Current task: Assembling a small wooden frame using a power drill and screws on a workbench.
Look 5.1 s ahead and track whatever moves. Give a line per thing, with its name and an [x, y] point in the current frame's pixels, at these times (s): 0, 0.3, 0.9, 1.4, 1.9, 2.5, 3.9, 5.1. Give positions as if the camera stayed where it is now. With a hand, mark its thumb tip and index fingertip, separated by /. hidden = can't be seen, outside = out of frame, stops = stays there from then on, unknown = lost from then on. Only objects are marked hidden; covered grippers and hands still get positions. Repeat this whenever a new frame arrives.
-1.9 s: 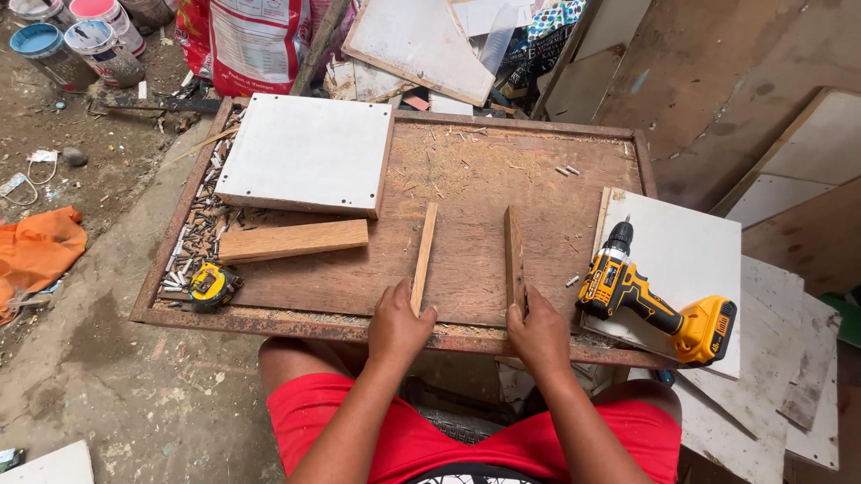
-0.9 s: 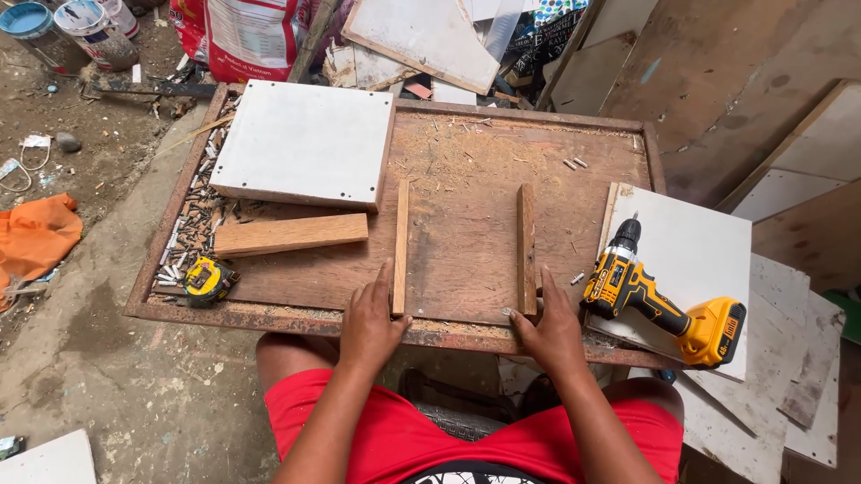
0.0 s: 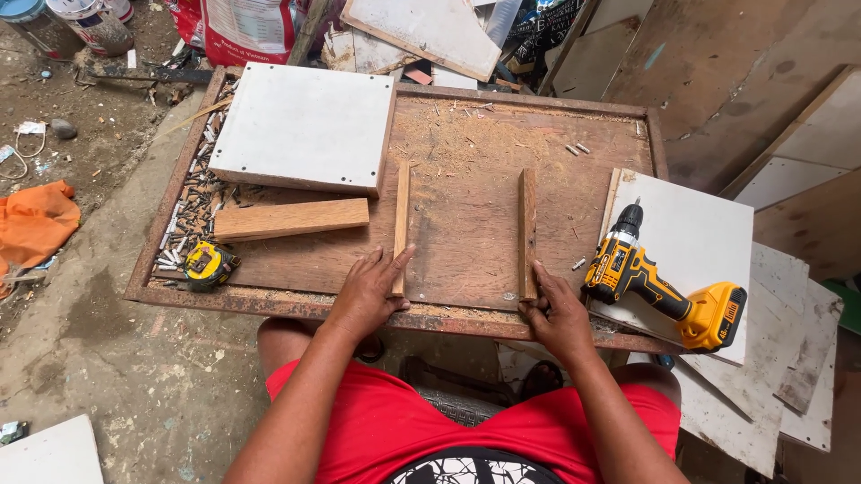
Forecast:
left hand: [408, 307]/[414, 247] [407, 306]/[409, 248] [408, 304]/[401, 246] [409, 305]/[405, 246] [409, 304]/[405, 247] [436, 303]/[423, 273] [404, 294]/[414, 262] [412, 291]/[396, 247]
right hand: [523, 306]/[533, 264] [527, 303]/[530, 270] [541, 299]/[551, 272] [534, 299]/[522, 278] [534, 299]/[523, 277] [526, 293]/[538, 268] [516, 290]/[532, 256] [517, 289]/[539, 253]

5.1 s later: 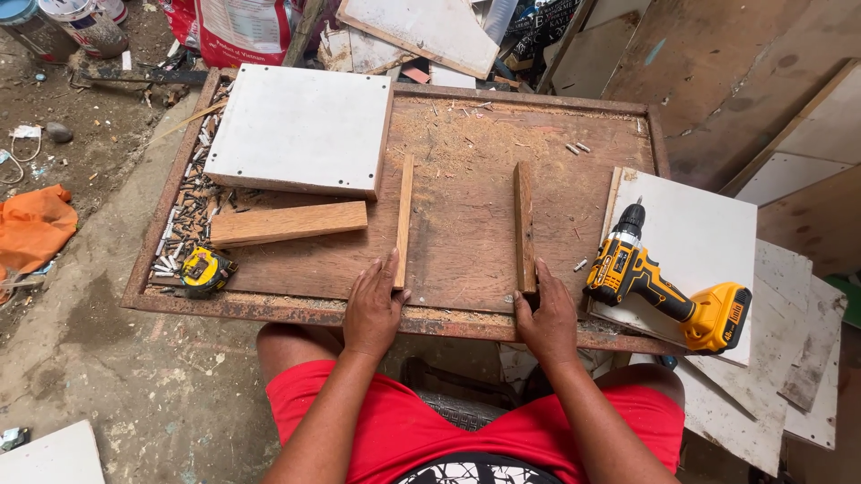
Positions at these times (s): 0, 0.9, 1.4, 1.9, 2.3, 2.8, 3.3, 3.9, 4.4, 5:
light wooden strip: [404, 222] [402, 226] [402, 226] [401, 222] [390, 219] [376, 219] stops
reddish-brown wooden strip: [289, 222] [340, 247] [460, 313] [433, 260] [438, 282] [441, 275] [444, 280] [447, 283] [450, 283] [456, 285]
left hand: [411, 295]/[395, 251] [368, 252]/[369, 239] [483, 337]/[484, 316] [402, 288]/[384, 277] [379, 283]/[367, 289] [370, 281]/[355, 292] [366, 286]/[355, 295] [381, 285]/[359, 295] [382, 297]/[384, 256] [383, 291]/[380, 274]
right hand: [518, 292]/[539, 255] [543, 303]/[544, 273] [521, 323]/[514, 306] [486, 282]/[485, 265] [485, 294]/[479, 280] [488, 290]/[481, 277] [496, 294]/[487, 279] [497, 293]/[483, 279] [530, 285]/[518, 259] [532, 293]/[515, 278]

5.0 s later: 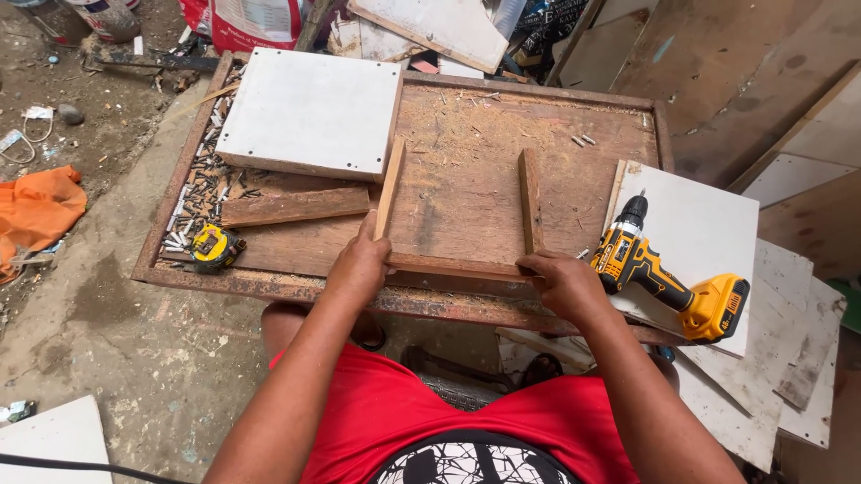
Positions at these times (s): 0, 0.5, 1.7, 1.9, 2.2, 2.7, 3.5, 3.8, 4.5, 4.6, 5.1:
yellow and black cordless drill: [662, 280] [662, 280] [662, 280] [662, 280] [662, 280] [662, 280] [662, 280] [662, 280] [662, 272] [667, 264] [603, 120]
left hand: [389, 273]/[387, 256] [385, 271]/[393, 247] [395, 272]/[395, 256] [389, 273]/[397, 251] [386, 271]/[396, 252] [391, 273]/[399, 252] [391, 272]/[400, 259] [390, 272]/[400, 257] [384, 267]/[342, 233] [376, 263]/[333, 235] [389, 263]/[344, 231]
right hand: [536, 279]/[519, 264] [531, 286]/[524, 251] [533, 280]/[528, 260] [537, 284]/[532, 259] [542, 283]/[535, 251] [536, 282]/[542, 250] [537, 281]/[539, 253] [536, 281]/[540, 251] [653, 295]/[653, 238] [655, 283]/[656, 226] [587, 136]/[603, 123]

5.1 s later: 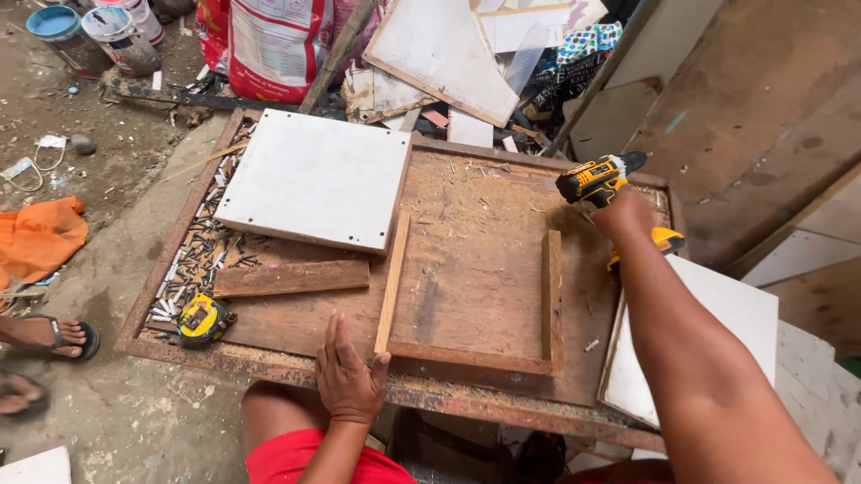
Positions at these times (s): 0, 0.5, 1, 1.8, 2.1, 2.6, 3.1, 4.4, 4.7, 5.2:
white panel with stained corner: [693, 343] [693, 343] [692, 348] [681, 399] [689, 403] [741, 426] [681, 414] [415, 390] [433, 381] [501, 279]
white square panel: hidden hidden hidden hidden hidden [652, 385] hidden [688, 415] stops
left hand: [386, 355]/[341, 316] [386, 353]/[345, 317] [382, 351]/[344, 318] [570, 464]/[575, 443] [643, 411]/[605, 363] [681, 442]/[639, 370] [569, 399]/[573, 395] [339, 436]/[339, 425] [355, 421]/[354, 406] [413, 319]/[408, 303]
right hand: [599, 218]/[616, 205] [679, 239]/[689, 229] [754, 389]/[783, 402] [751, 467]/[770, 457] [744, 471]/[761, 464] outside outside/[722, 470] [529, 473]/[520, 449] [522, 458]/[521, 430] [616, 350]/[602, 324]

